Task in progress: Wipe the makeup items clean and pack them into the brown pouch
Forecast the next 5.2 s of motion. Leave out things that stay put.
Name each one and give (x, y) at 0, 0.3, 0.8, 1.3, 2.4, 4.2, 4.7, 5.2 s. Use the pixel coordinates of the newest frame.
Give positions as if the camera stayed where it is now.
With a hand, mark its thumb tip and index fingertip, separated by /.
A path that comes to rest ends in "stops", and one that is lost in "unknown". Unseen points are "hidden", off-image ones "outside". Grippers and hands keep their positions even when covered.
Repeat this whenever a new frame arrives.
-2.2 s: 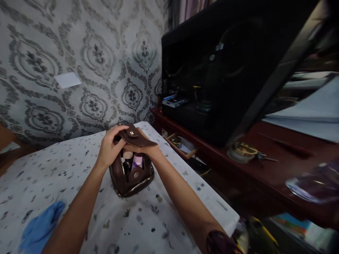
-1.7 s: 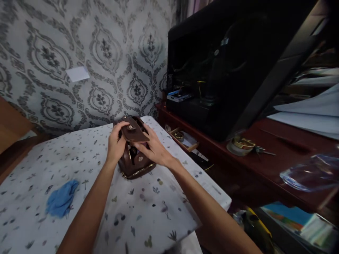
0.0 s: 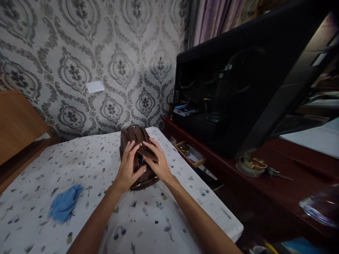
left hand: (143, 163)/(139, 146) (143, 162)/(138, 147) (143, 164)/(142, 148) (142, 161)/(145, 149) (144, 169)/(136, 150) (131, 126)/(127, 130) unknown
right hand: (143, 156)/(142, 142) (138, 155)/(140, 140) (140, 170)/(140, 147) (148, 168)/(144, 143) (145, 159)/(142, 146) (131, 170)/(137, 153) (132, 170)/(137, 153) (134, 167)/(137, 152)

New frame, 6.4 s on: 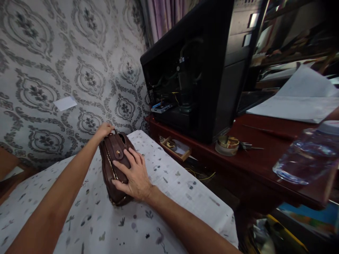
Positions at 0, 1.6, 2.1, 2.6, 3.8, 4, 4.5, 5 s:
right hand: (112, 181)/(114, 163) (116, 178)/(116, 163) (118, 177)/(117, 163) (116, 179)/(115, 164) (116, 176)/(119, 156) (115, 176)/(118, 158) stops

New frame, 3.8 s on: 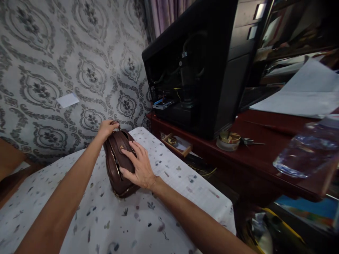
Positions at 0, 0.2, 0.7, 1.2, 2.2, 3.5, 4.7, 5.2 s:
left hand: (119, 124)/(117, 126) (119, 123)/(117, 125) (118, 129)/(117, 133) (111, 134)/(108, 135) (116, 131)/(113, 131) (112, 136)/(109, 137) (128, 131)/(122, 137) (127, 132)/(127, 136)

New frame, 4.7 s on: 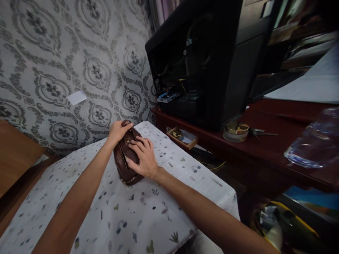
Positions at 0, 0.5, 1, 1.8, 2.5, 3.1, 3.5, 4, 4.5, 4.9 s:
left hand: (132, 124)/(128, 130) (131, 125)/(132, 129) (125, 130)/(122, 133) (132, 146)/(128, 151) (130, 138)/(133, 139) (134, 152)/(130, 151) (132, 155)/(126, 152) (129, 155)/(125, 153) stops
right hand: (126, 158)/(127, 146) (125, 157)/(127, 144) (124, 159)/(127, 144) (125, 159)/(128, 146) (134, 167)/(133, 150) (144, 153)/(142, 144) (143, 149)/(142, 146) (137, 154)/(142, 145) (137, 151)/(141, 143) (134, 156)/(140, 143)

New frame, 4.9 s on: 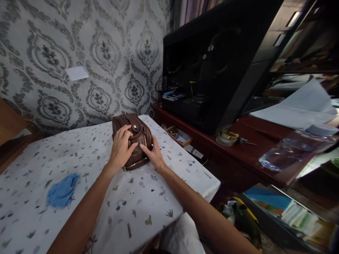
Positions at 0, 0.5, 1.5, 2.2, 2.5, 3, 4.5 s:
left hand: (135, 141)/(133, 139) (139, 140)/(142, 137) (128, 127)/(126, 130) (144, 139)/(142, 136) (143, 141)/(140, 133) (140, 142)/(141, 133) (144, 149)/(146, 148)
right hand: (142, 143)/(147, 132) (139, 145)/(148, 133) (136, 147)/(148, 132) (144, 143)/(146, 132) (145, 142)/(147, 132) (150, 139)/(146, 133) (143, 145)/(147, 132)

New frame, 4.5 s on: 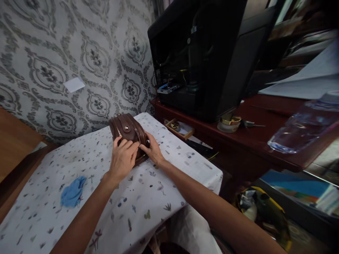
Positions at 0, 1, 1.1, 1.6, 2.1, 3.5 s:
left hand: (136, 147)/(140, 146) (134, 149)/(135, 152) (136, 153)/(138, 154) (137, 147)/(137, 145) (138, 149)/(142, 149) (142, 165)/(145, 160)

